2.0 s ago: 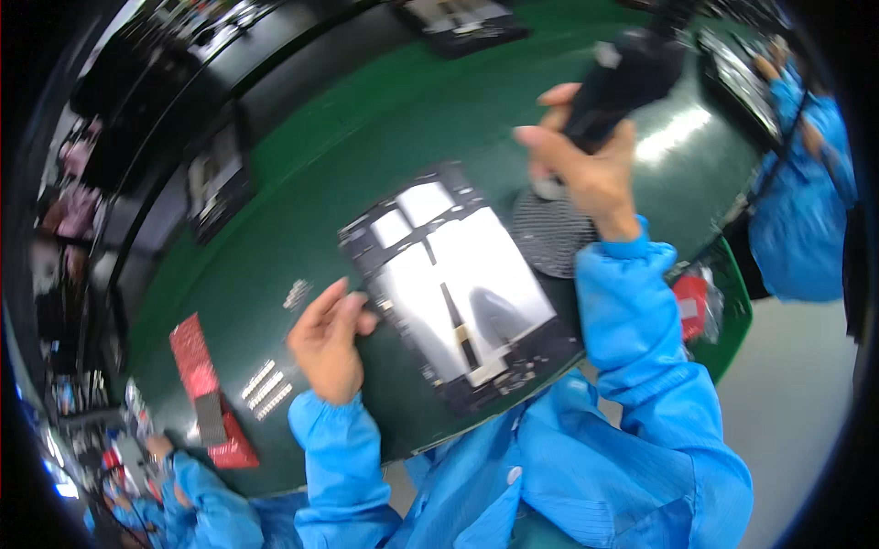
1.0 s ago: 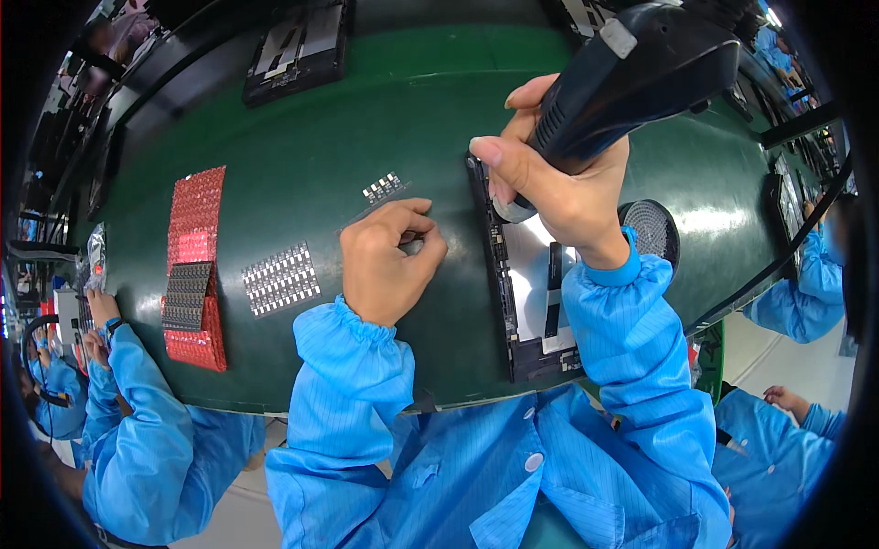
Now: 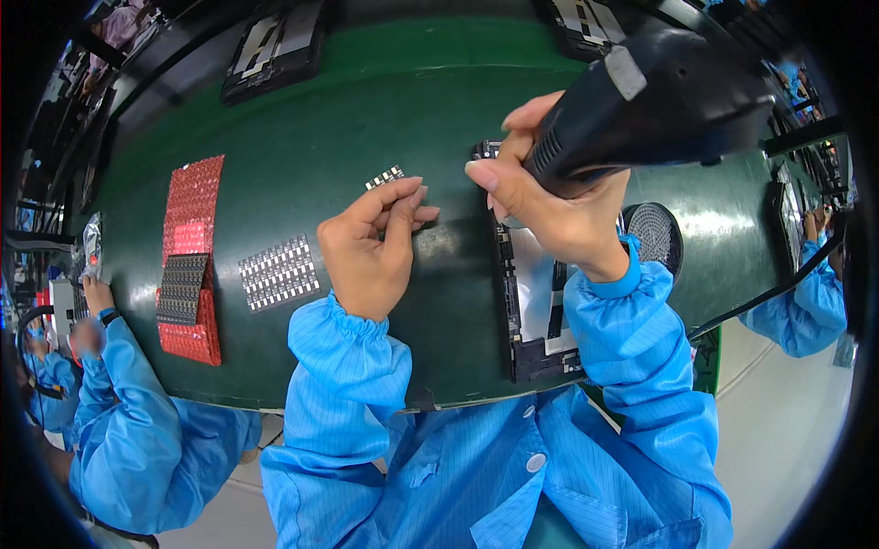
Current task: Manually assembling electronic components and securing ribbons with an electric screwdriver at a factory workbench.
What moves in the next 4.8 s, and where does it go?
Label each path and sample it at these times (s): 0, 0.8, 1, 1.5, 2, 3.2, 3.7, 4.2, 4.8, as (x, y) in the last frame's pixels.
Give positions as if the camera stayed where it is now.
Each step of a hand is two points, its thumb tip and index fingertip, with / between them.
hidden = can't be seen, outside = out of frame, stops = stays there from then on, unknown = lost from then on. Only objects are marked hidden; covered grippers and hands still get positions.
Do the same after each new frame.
black electric screwdriver: (643, 113) (738, 133) (744, 158) (720, 210) (644, 203) (780, 198) (705, 151) (692, 195) (761, 198)
open tablet chassis: (541, 274) (541, 274) (547, 247) (451, 40) (362, 15) stops
open tablet chassis: (588, 25) (588, 25) (588, 25) (588, 25) (544, 10) (569, 154) (551, 158) (541, 177) (502, 191)
left hand: (409, 196)/(415, 181) (464, 248)/(475, 218) (560, 377)/(573, 341) (443, 120)/(435, 90) (468, 64)/(492, 31) (506, 289)/(541, 263) (522, 210)/(495, 140) (515, 212)/(484, 151) (459, 111)/(424, 72)
right hand: (479, 172)/(504, 106) (787, 191)/(633, 51) (791, 206)/(683, 82) (737, 237)/(651, 159) (667, 250)/(611, 181) (800, 226)/(749, 161) (733, 158)/(671, 149) (717, 196)/(658, 199) (770, 221)/(718, 160)

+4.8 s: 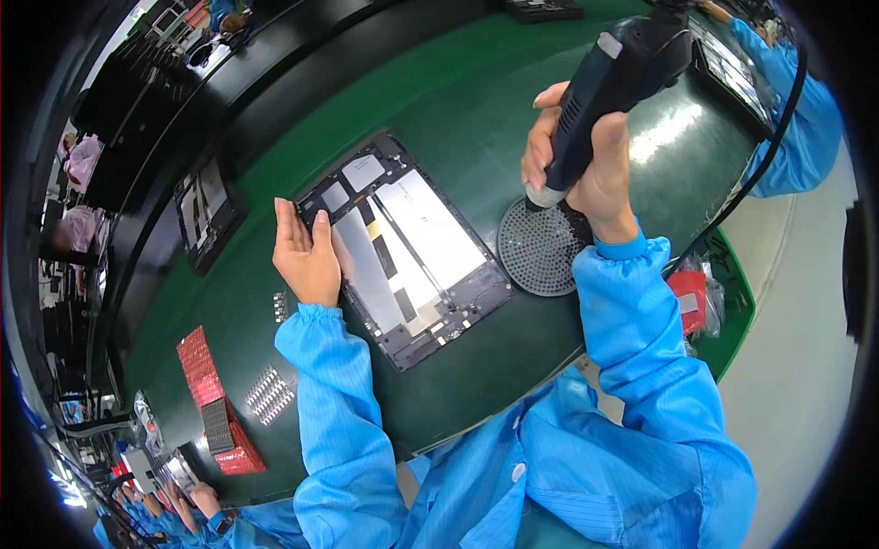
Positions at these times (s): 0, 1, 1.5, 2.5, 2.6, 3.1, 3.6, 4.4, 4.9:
black electric screwdriver: (602, 99) (638, 102) (615, 101) (584, 103) (602, 108) (502, 133) (325, 157) (305, 182) (357, 183)
open tablet chassis: (401, 250) (427, 283) stops
left hand: (319, 218)/(283, 201) (524, 242)/(518, 227) (528, 268)/(521, 241) (438, 374)/(444, 362) (405, 357)/(403, 344) (362, 292)/(361, 287) (366, 280)/(360, 278) (364, 276)/(363, 284) (315, 296)/(299, 293)
right hand: (621, 121)/(531, 100) (663, 136)/(548, 108) (539, 162)/(540, 93) (506, 160)/(517, 120) (515, 154)/(525, 113) (408, 221)/(411, 148) (287, 270)/(276, 218) (283, 285)/(270, 247) (325, 296)/(306, 174)

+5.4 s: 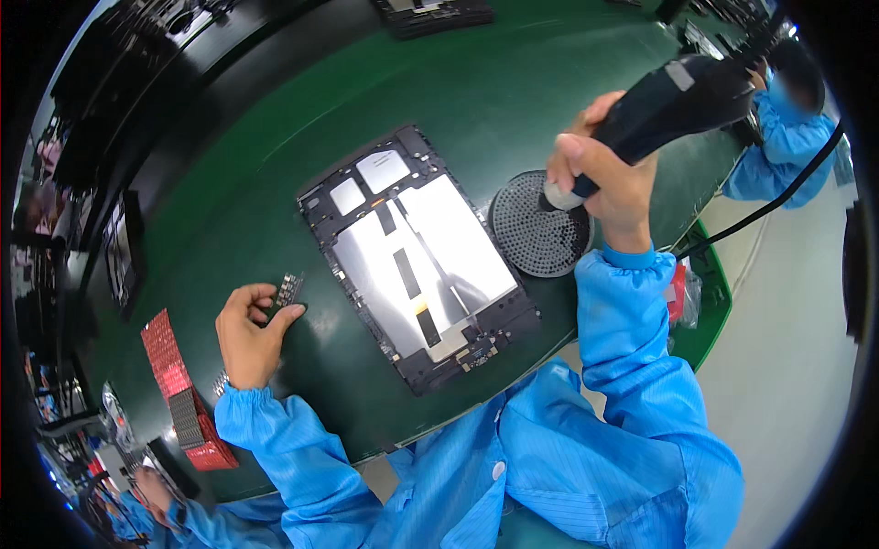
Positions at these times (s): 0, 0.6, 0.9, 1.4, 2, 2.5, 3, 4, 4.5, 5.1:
black electric screwdriver: (657, 119) (630, 107) (612, 113) (482, 121) (272, 124) (271, 128) (282, 128) (580, 91) (610, 114) (624, 136)
open tablet chassis: (416, 258) (416, 258) (416, 258) (416, 258) (416, 258) (416, 258) (416, 258) (421, 264) (306, 227) (182, 135)
small strip of circuit components: (288, 290) (295, 297) (296, 298) (297, 289) (290, 287) (285, 279) (267, 282) (254, 299) stops
left hand: (296, 311)/(275, 298) (290, 315)/(278, 308) (287, 313)/(279, 300) (296, 306)/(287, 303) (324, 307)/(318, 297) (304, 289)/(300, 284) (283, 287)/(276, 286) (502, 385)/(517, 356) (402, 292)/(387, 263) (200, 186)/(204, 166)
right hand: (563, 142)/(586, 113) (528, 145)/(547, 121) (523, 147)/(543, 115) (389, 187)/(386, 94) (240, 233)/(242, 195) (245, 247)/(236, 208) (247, 248)/(249, 216) (503, 111)/(512, 63) (540, 134)/(553, 83) (497, 185)/(522, 136)

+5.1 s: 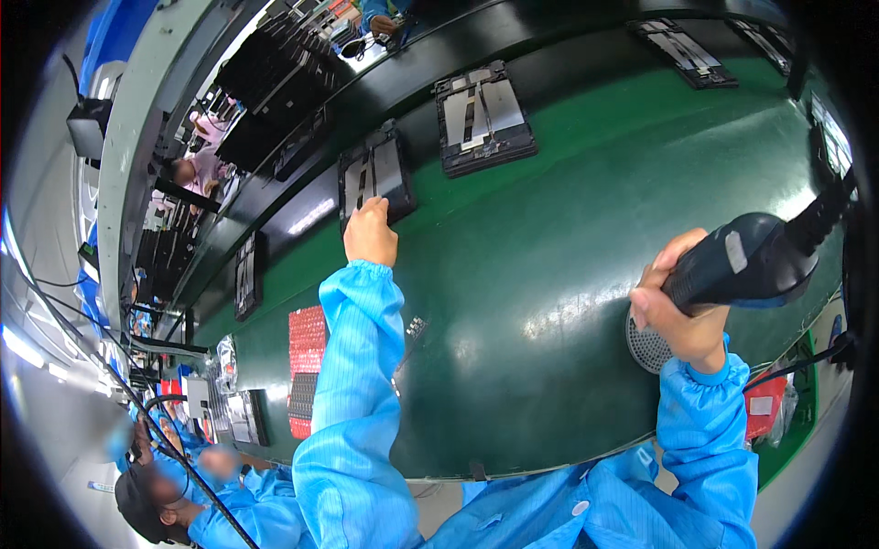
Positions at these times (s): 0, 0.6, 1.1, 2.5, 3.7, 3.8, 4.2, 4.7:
black electric screwdriver: (735, 268) (710, 264) (741, 208) (737, 217) (519, 243) (507, 242) (502, 235) (507, 255)
open tablet chassis: (375, 176) (356, 197) stops
open tablet chassis: (483, 119) (472, 114) (540, 256) (559, 343) stops
left hand: (383, 219)/(388, 202) (457, 168)/(460, 139) (526, 339)/(532, 299) (484, 354)/(481, 337) (503, 324)/(498, 321) stops
right hand: (632, 295)/(658, 258) (626, 298)/(648, 260) (659, 261)/(688, 155) (660, 243)/(679, 215) (442, 310)/(444, 266) (438, 308)/(441, 265) (442, 302)/(442, 264) (442, 323)/(440, 290)

